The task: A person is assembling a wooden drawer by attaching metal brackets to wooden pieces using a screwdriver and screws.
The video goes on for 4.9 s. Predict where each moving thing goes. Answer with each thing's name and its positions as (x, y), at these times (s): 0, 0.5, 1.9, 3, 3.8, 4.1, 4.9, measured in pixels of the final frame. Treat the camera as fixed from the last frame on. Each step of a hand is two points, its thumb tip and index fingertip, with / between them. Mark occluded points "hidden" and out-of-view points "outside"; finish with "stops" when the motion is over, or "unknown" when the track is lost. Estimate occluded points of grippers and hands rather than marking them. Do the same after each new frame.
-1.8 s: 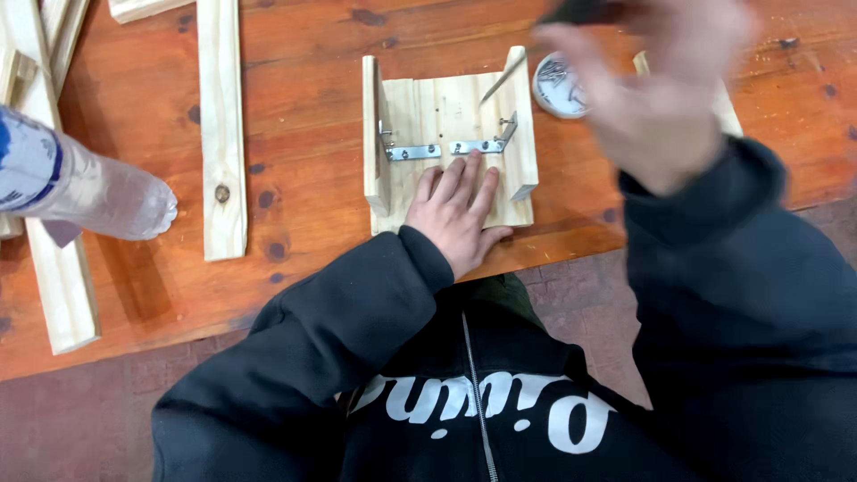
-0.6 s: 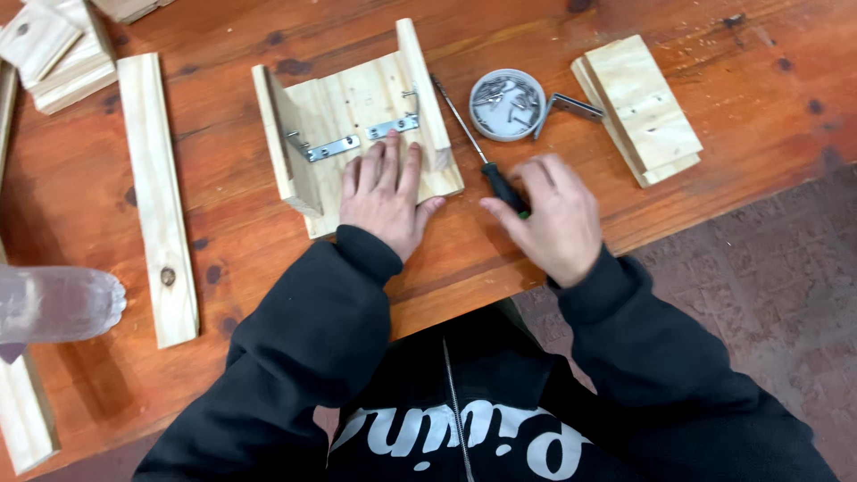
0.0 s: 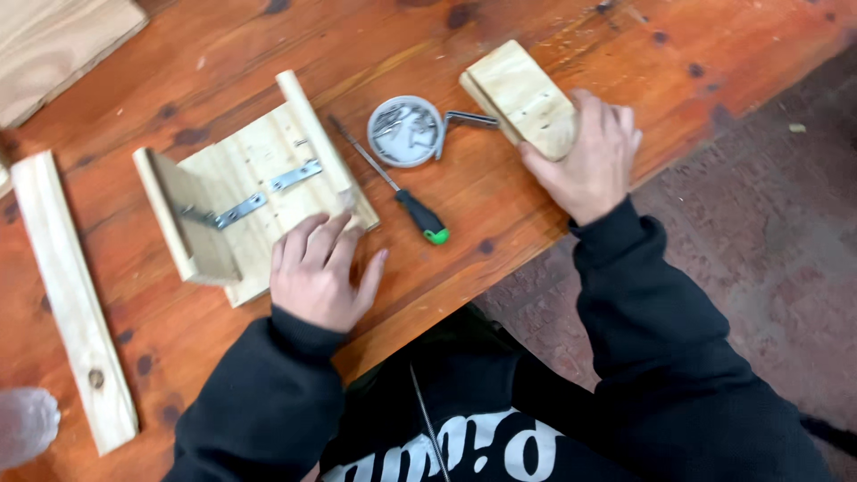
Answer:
short wooden board with drilled holes: (525, 98) (442, 210) (349, 292) (350, 318) (352, 312) (348, 310) (343, 310)
metal L-bracket: (449, 116) (449, 116) (453, 111) (377, 297) stops
left hand: (380, 246)/(357, 225) (389, 307)/(294, 215) (359, 329)/(310, 277) (353, 366)/(343, 300) (352, 353)/(336, 303) (343, 342)/(334, 305) (324, 326)/(326, 296)
right hand: (524, 146)/(572, 97) (476, 253)/(491, 171) (480, 115)/(479, 114) (382, 267)/(381, 269) (388, 304)/(379, 285) (387, 302)/(376, 283) (410, 288)/(377, 254)

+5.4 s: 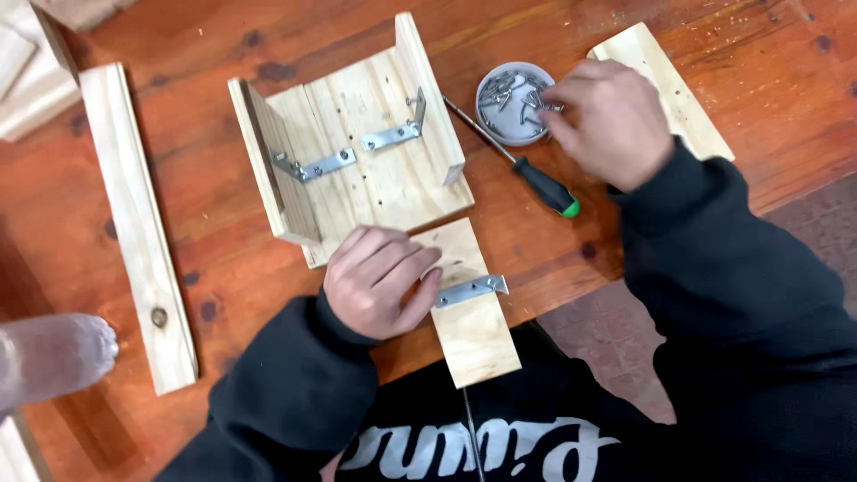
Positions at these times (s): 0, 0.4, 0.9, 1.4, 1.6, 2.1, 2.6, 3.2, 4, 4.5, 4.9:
screwdriver with black and green handle: (520, 165) (520, 165) (520, 165) (520, 165) (520, 165) (520, 165) (520, 165) (520, 165) (520, 165) (520, 165) (541, 148)
small metal screw: hidden hidden (449, 271) (451, 274) (467, 271) (474, 288) (473, 288) (476, 287) (481, 282) (471, 286) (474, 286)
left hand: (436, 264)/(438, 255) (438, 259)/(436, 259) (445, 273)/(439, 257) (445, 279)/(439, 272) (454, 278)/(440, 264) (469, 294)/(450, 258) (470, 298)/(446, 262) (469, 295)/(439, 265) (468, 294)/(442, 260) (471, 300)/(459, 273) (475, 288)/(470, 279)
right hand: (540, 114)/(544, 101) (534, 102)/(542, 100) (457, 270)/(456, 258) (444, 285)/(446, 261) (463, 278)/(457, 249) (483, 290)/(455, 229) (478, 295)/(448, 245) (481, 294)/(444, 255) (473, 285)/(445, 256) (516, 242)/(529, 184) (566, 168)/(589, 147)

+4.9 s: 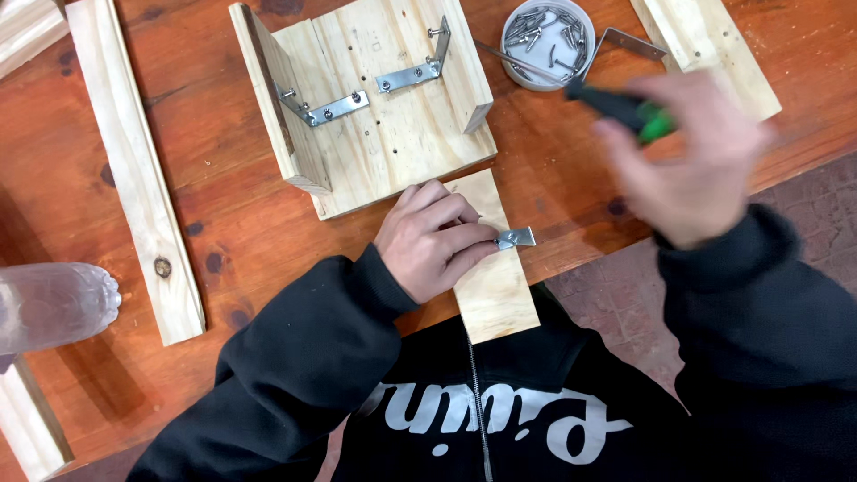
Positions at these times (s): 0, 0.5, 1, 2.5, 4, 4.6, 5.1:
screwdriver with black and green handle: (578, 90) (642, 175) (609, 177) (570, 234) (557, 236) (575, 230) (560, 249)
right hand: (606, 112)/(635, 86) (736, 153)/(718, 61) (659, 180)/(762, 0) (583, 249)/(679, 201) (595, 265)/(678, 190) (552, 268)/(690, 187) (575, 291)/(637, 216)

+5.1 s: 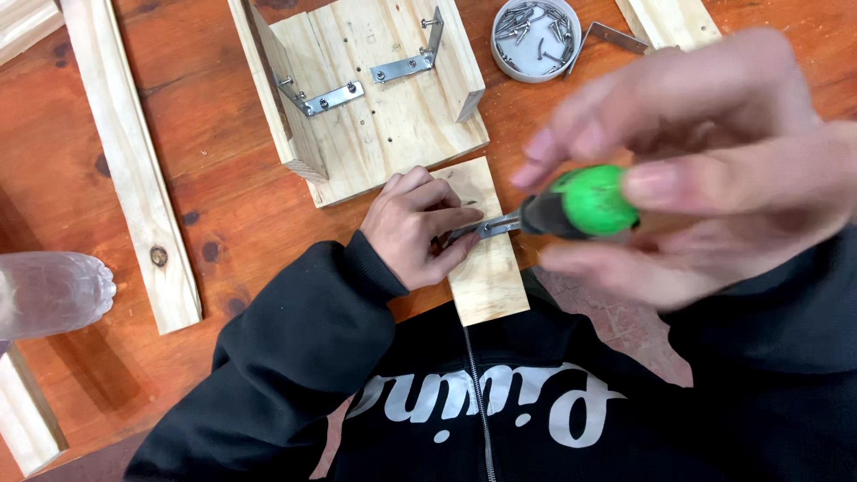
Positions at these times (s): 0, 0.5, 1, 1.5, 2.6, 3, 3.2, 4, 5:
screwdriver with black and green handle: (540, 214) (527, 200) (538, 172) (526, 169) (678, 106) (544, 159) (532, 160) (506, 147) (506, 147)
short wooden board with drilled holes: (481, 244) (475, 245) (475, 243) (475, 243) (487, 243) (494, 242) (496, 242) (498, 235) (477, 240)
left hand: (477, 233)/(482, 216) (483, 272)/(484, 219) (472, 292)/(483, 220) (472, 294)/(484, 218) (482, 276)/(486, 217) (477, 248)/(477, 227) (476, 247)/(480, 228) (475, 240)/(482, 216) (459, 237)/(457, 234)
right hand: (555, 255)/(606, 174) (547, 215)/(620, 157) (550, 183)/(614, 84) (530, 196)/(588, 78) (710, 119)/(820, 87) (543, 190)/(558, 180) (530, 183)/(545, 163) (525, 54)/(508, 40) (474, 241)/(472, 238)

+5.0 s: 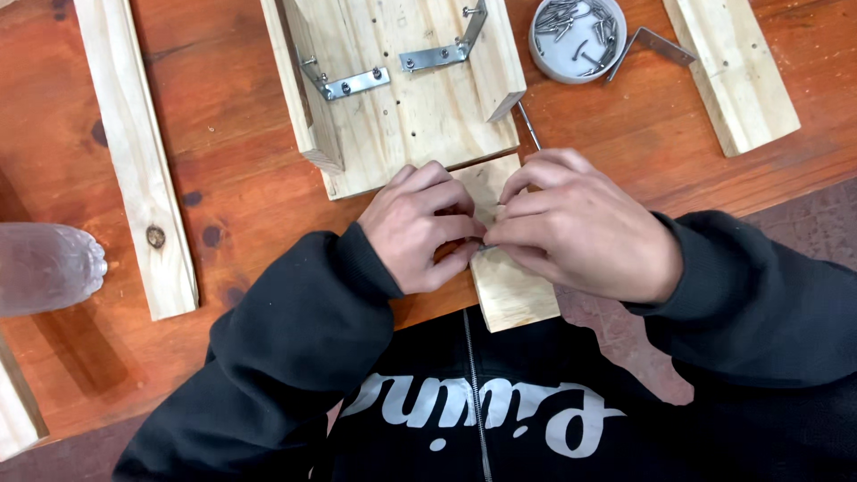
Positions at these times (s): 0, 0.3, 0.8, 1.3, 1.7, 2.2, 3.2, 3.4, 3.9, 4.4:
screwdriver with black and green handle: (536, 142) (536, 142) (536, 142) (536, 142) (536, 142) (649, 108) (620, 184) (616, 200) (587, 238) (588, 206)
short wooden board with drilled holes: (506, 249) (503, 254) (503, 259) (503, 256) (509, 245) (510, 245) (509, 244) (510, 245) (543, 292) (543, 292)
metal L-bracket: hidden hidden hidden hidden (522, 231) (521, 231) (525, 230) (525, 230) (537, 260) (537, 260)
small metal screw: (482, 245) (480, 241) (481, 244) (482, 243) (482, 240) (485, 240) (488, 240) (489, 239) (524, 284) (537, 332)
left hand: (481, 241)/(478, 238) (479, 234)/(476, 230) (477, 233)/(478, 229) (474, 234)/(482, 225) (487, 242)/(489, 231) (485, 240)/(496, 232) (488, 241)/(490, 232) (491, 240)/(494, 229) (489, 238)/(497, 181) (575, 239)/(554, 148)
right hand: (497, 247)/(495, 244) (495, 249)/(492, 249) (476, 244)/(503, 240) (482, 238)/(505, 238) (565, 191)/(571, 164) (690, 134)/(730, 101) (700, 178)/(782, 27) (639, 207)/(780, 83) (581, 241)/(669, 169) (578, 219)/(646, 143)

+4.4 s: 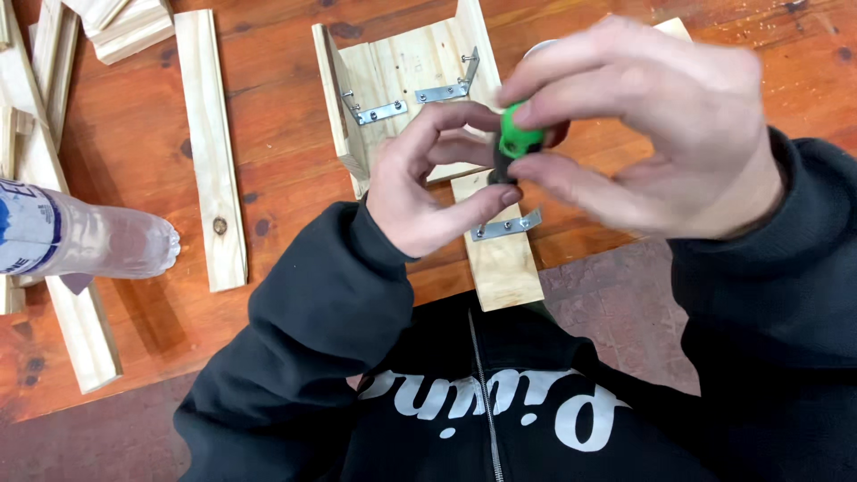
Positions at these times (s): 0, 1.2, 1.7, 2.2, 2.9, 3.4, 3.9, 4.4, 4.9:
screwdriver with black and green handle: (510, 155) (546, 118) (548, 116) (513, 135) (514, 120) (517, 122) (506, 118) (507, 127) (519, 122)
left hand: (518, 193)/(497, 129) (538, 201)/(521, 160) (533, 208)/(515, 157) (525, 176)/(503, 131) (527, 177)/(507, 123) (530, 216)/(519, 142) (532, 197)/(528, 144) (523, 200)/(520, 152) (486, 244)/(482, 206)
right hand: (502, 161)/(526, 109) (489, 186)/(569, 137) (483, 171)/(542, 123) (492, 171)/(529, 125) (472, 162)/(517, 113) (485, 180)/(526, 115) (498, 164)/(532, 110) (493, 157)/(516, 98) (525, 139)/(559, 83)

